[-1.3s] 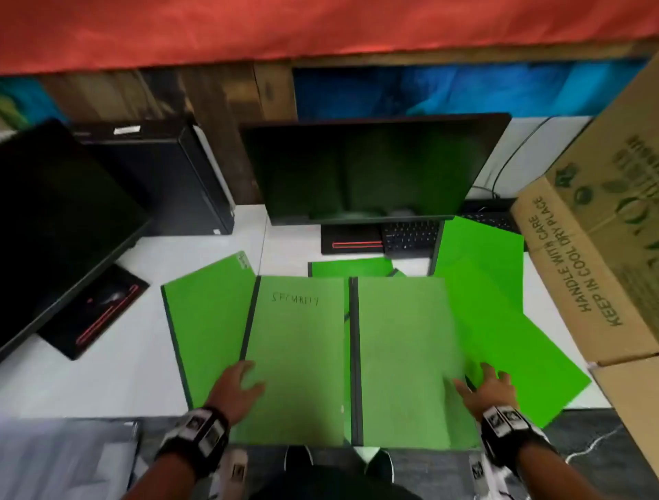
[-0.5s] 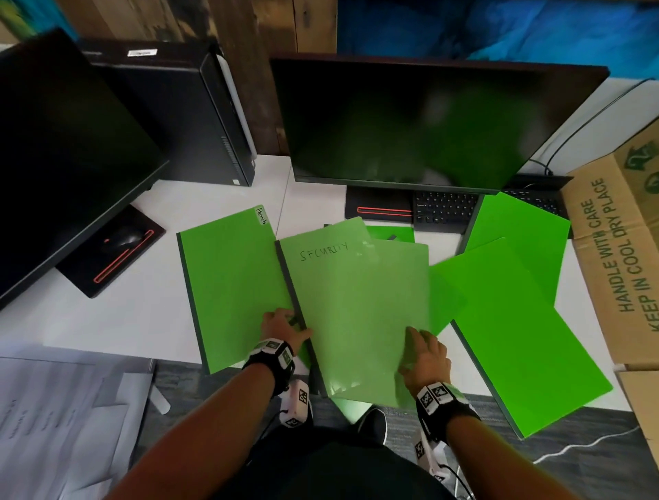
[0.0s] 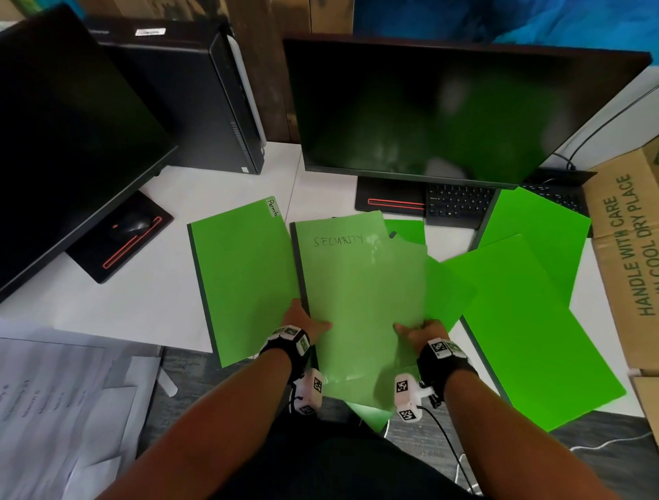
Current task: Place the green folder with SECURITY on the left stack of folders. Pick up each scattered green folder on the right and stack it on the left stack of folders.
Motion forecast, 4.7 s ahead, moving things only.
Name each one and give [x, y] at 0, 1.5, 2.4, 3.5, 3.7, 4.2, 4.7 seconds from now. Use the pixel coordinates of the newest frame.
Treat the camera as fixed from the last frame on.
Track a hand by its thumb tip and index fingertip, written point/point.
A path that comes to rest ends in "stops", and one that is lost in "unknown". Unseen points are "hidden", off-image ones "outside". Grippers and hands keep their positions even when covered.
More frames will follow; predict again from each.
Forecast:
pale green folder marked SECURITY: [352, 304] [393, 327] [368, 336] [379, 326] [403, 321] hidden hidden
plain pale green folder: [406, 320] [447, 357] [427, 353] [439, 348] [467, 342] hidden hidden
green folder with white label: [245, 278] [275, 279] [284, 292] [275, 269] [234, 253] [312, 246] [309, 248]
bright green folder with dark spine: [445, 294] [445, 294] [445, 294] [302, 329] [287, 309] [369, 314] [360, 301]
left hand: [331, 325]/[298, 305] [275, 320]/[221, 300] [310, 346]/[249, 309] [272, 318]/[262, 315] [226, 318]/[227, 314] [291, 321]/[290, 322] [295, 330]/[301, 313]
right hand: [391, 326]/[412, 330] [439, 354]/[440, 343] [407, 353]/[420, 352] [417, 349]/[429, 341] [445, 356]/[450, 340] [435, 304]/[424, 301] [413, 309]/[425, 298]

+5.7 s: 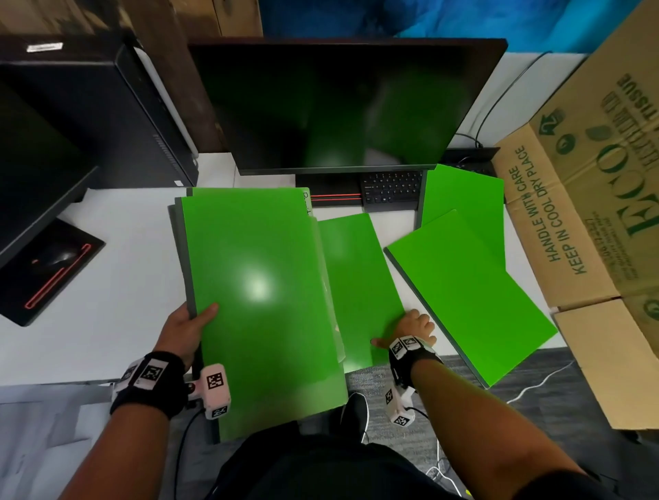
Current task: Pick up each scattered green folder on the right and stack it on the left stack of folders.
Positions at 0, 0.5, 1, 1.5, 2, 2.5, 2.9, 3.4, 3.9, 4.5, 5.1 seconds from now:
bright green folder with dark spine: [257, 294] [247, 290] [289, 289] [271, 285] [270, 283] [264, 282] [256, 280] [193, 285] hidden hidden hidden
bright green folder with dark spine: [358, 289] [365, 280] [411, 301] [376, 292] [371, 292] [357, 289] [356, 285] [395, 273] [301, 285] [310, 250] [272, 225]
bright green folder with dark spine: [470, 296] [470, 296] [502, 283] [461, 286] [444, 289] [394, 293] [391, 280] [452, 228] [359, 239] hidden hidden
left hand: [215, 307]/[218, 299] [203, 304]/[205, 299] [251, 298]/[254, 292] [233, 297]/[238, 292] [231, 293]/[226, 304] [225, 294]/[225, 295] [211, 297]/[214, 289] [152, 302]/[137, 321] [237, 286]/[239, 291] [265, 280]/[261, 266] [255, 273]/[253, 266]
right hand: [371, 343]/[414, 320] [423, 315]/[430, 299] [449, 326]/[485, 300] [411, 319]/[436, 287] [417, 300]/[466, 276] [379, 314]/[425, 292] [395, 306]/[402, 299] [459, 283]/[464, 280] [361, 292]/[371, 283] [357, 285]/[366, 262] [416, 292]/[442, 270]

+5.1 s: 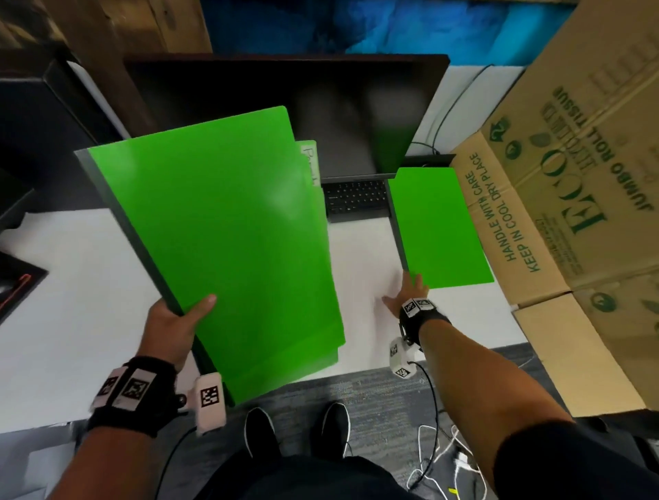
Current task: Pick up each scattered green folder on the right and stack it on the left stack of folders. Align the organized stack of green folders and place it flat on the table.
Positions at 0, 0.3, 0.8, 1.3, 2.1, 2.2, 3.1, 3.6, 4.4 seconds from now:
bright green folder with dark spine: [224, 247] [229, 254] [221, 244] [224, 247] [216, 223] [206, 218] hidden hidden hidden
bright green folder with dark spine: [439, 227] [436, 232] [403, 310] [402, 308] [310, 269] [308, 263] [305, 274] [301, 272] [153, 320]
left hand: [211, 298]/[209, 289] [215, 301]/[213, 294] [207, 290]/[207, 285] [201, 289]/[198, 278] [234, 284]/[232, 275] [215, 270]/[225, 265] [185, 209]/[205, 204] [232, 291]/[230, 282] [83, 309]/[87, 317]
right hand: [384, 301]/[408, 276] [384, 314]/[403, 290] [392, 334]/[456, 335] [425, 340]/[437, 335] [329, 289]/[348, 270] [332, 283]/[343, 263] [341, 271]/[356, 247] [340, 274]/[356, 259] [190, 301]/[205, 302]

